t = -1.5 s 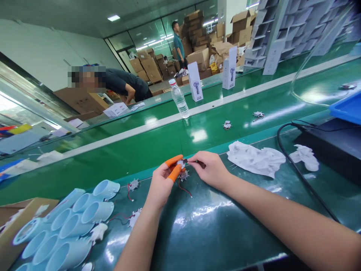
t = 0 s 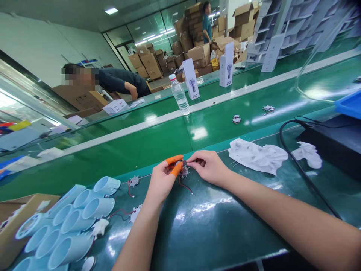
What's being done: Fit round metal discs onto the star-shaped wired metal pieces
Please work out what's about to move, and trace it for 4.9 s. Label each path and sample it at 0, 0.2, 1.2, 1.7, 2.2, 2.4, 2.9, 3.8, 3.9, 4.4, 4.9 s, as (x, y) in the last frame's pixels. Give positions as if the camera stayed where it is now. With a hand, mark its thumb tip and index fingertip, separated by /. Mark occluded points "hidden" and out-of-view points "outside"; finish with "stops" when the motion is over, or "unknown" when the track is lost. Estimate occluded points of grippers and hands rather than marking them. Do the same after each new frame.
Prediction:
star-shaped wired metal piece: (134, 181) (134, 181) (134, 181) (134, 181) (134, 181) (134, 181) (134, 181) (134, 180) (134, 179) (189, 187) (183, 183)
round metal disc: (182, 163) (181, 163) (168, 161) (168, 160) hidden hidden hidden hidden hidden hidden hidden
small flat metal blade: (186, 162) (186, 162) (187, 172) hidden hidden hidden hidden hidden hidden hidden (194, 160)
left hand: (185, 163)/(182, 156) (184, 164)/(179, 156) (173, 158)/(171, 153) (173, 160)/(171, 152) unknown
right hand: (189, 163)/(187, 165) (189, 163)/(187, 165) (188, 175)/(190, 173) (195, 169)/(194, 173) (199, 156)/(197, 158) (199, 157)/(197, 158) (200, 154)/(198, 156) (199, 154)/(198, 157) (200, 154)/(198, 157) (200, 154)/(198, 156) (198, 159)/(196, 161)

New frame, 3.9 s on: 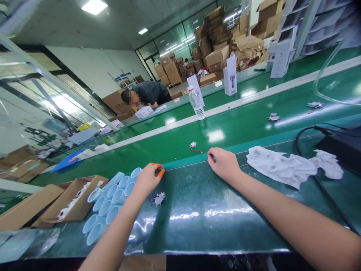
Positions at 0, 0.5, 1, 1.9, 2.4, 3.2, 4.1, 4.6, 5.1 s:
star-shaped wired metal piece: (159, 171) (200, 181) (196, 179) (198, 181) (199, 181) (194, 168) (196, 169) (199, 168) (199, 169)
round metal disc: hidden hidden hidden hidden hidden hidden hidden (201, 171) (193, 173)
small flat metal blade: hidden hidden (206, 160) (206, 161) (207, 161) (202, 160) (198, 169) (202, 168) (204, 161)
left hand: (165, 170)/(165, 168) (192, 181)/(194, 171) (197, 181)/(201, 174) (196, 182)/(200, 177) (196, 183)/(199, 177) (197, 172)/(197, 164) (198, 174)/(198, 168) (198, 172)/(199, 164) (197, 183)/(197, 170)
right hand: (211, 155)/(210, 157) (212, 155)/(210, 157) (209, 160)/(208, 161) (208, 161)/(209, 162) (208, 162)/(209, 162) (202, 161)/(206, 159) (199, 171)/(201, 170) (206, 171)/(205, 171) (205, 164)/(207, 161)

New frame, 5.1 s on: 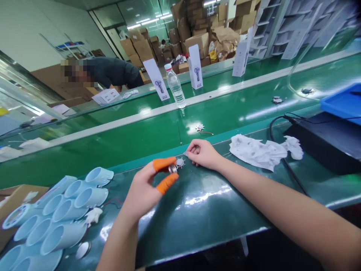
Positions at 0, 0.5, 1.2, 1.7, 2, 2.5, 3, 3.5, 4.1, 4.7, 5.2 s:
star-shaped wired metal piece: (129, 203) (129, 203) (129, 203) (129, 203) (129, 203) (129, 203) (124, 206) (171, 168) (172, 161) (173, 161) (175, 162)
small flat metal blade: (185, 154) (186, 154) (186, 154) (186, 153) (186, 153) (186, 152) (185, 153) (185, 152) (181, 163) hidden hidden
left hand: (178, 180)/(178, 164) outside/(232, 258) outside unknown
right hand: (187, 157)/(189, 154) (187, 157)/(189, 154) (187, 157)/(189, 154) (188, 157)/(189, 154) (188, 156)/(189, 153) (187, 156)/(189, 153) (187, 156)/(189, 153) (186, 154)/(189, 152) (184, 166)/(184, 163) stops

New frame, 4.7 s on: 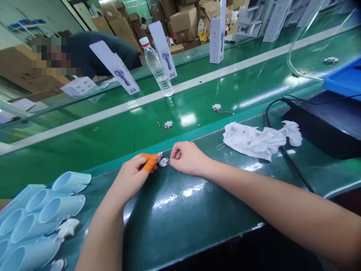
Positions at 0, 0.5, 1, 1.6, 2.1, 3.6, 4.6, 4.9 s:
star-shaped wired metal piece: (160, 157) (158, 159) (137, 161) (120, 210) hidden hidden hidden hidden
round metal disc: (164, 162) (166, 162) (159, 160) (165, 176) (154, 256) hidden hidden hidden
large crumpled white tissue: (254, 141) (254, 141) (254, 141) (254, 141) (248, 146) outside outside outside
left hand: (158, 160)/(157, 167) (163, 161)/(164, 160) (151, 153)/(155, 158) (147, 164)/(161, 168) (131, 245)/(146, 241) outside outside outside
right hand: (173, 163)/(172, 161) (172, 162)/(173, 161) (182, 146)/(179, 144) (244, 149)/(239, 146) (271, 150)/(259, 141) outside outside outside

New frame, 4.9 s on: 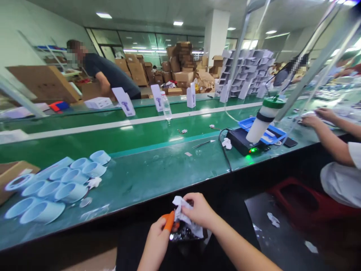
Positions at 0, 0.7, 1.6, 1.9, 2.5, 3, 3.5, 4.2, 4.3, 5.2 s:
star-shaped wired metal piece: hidden (153, 224) (155, 215) (158, 181) (161, 166) (166, 171) (166, 171) (168, 175) stops
round metal disc: hidden (162, 224) (164, 218) (165, 186) (165, 169) (169, 173) (168, 174) (171, 175) stops
small flat metal blade: (188, 154) (188, 154) (188, 154) (188, 154) (188, 154) (186, 157) (194, 175) (195, 175) (195, 175) (192, 176)
large crumpled white tissue: (185, 214) (180, 209) (194, 208) (214, 151) stops
left hand: (176, 219)/(177, 224) (152, 229)/(155, 228) (151, 218)/(156, 216) (155, 180)/(159, 182) (163, 163)/(161, 171) (166, 172)/(169, 168) (165, 174)/(169, 167) (170, 176)/(171, 171) stops
right hand: (182, 209)/(179, 207) (180, 205)/(177, 207) (193, 191)/(191, 194) (215, 142)/(215, 141) (189, 164)/(187, 161) (188, 162)/(186, 159) (206, 181)/(203, 180) (196, 176)/(203, 183) (196, 175)/(204, 182) (193, 188)/(193, 177)

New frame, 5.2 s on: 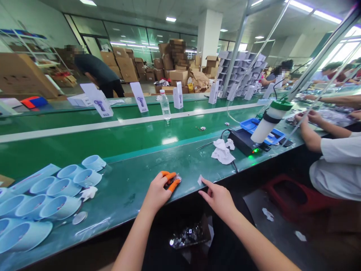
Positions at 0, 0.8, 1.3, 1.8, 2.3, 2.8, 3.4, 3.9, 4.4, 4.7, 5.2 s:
star-shaped wired metal piece: (175, 178) (176, 178) (176, 178) (177, 178) (177, 177) (177, 178) (169, 174) (159, 158) (165, 134) (167, 136) (167, 136)
small flat metal blade: (200, 180) (199, 189) (184, 183) (183, 183) (183, 181) (183, 180) (185, 177) (188, 172) (190, 170) (190, 170) (187, 175)
left hand: (178, 181)/(178, 176) (178, 180)/(178, 175) (178, 180)/(178, 175) (178, 180)/(178, 175) (178, 181)/(178, 176) (177, 180)/(178, 176) (167, 175)/(167, 181) (158, 153)/(159, 159) (164, 126)/(163, 127) (159, 132)/(157, 132) (177, 193)/(172, 177)
right hand: (202, 192)/(201, 180) (200, 190)/(201, 189) (182, 184)/(186, 184) (183, 185)/(185, 184) (185, 185)/(183, 184) (185, 184)/(184, 184) (187, 180)/(185, 180) (190, 175)/(190, 176) (192, 173)/(190, 177) (192, 172)/(190, 176) (191, 178)/(191, 179)

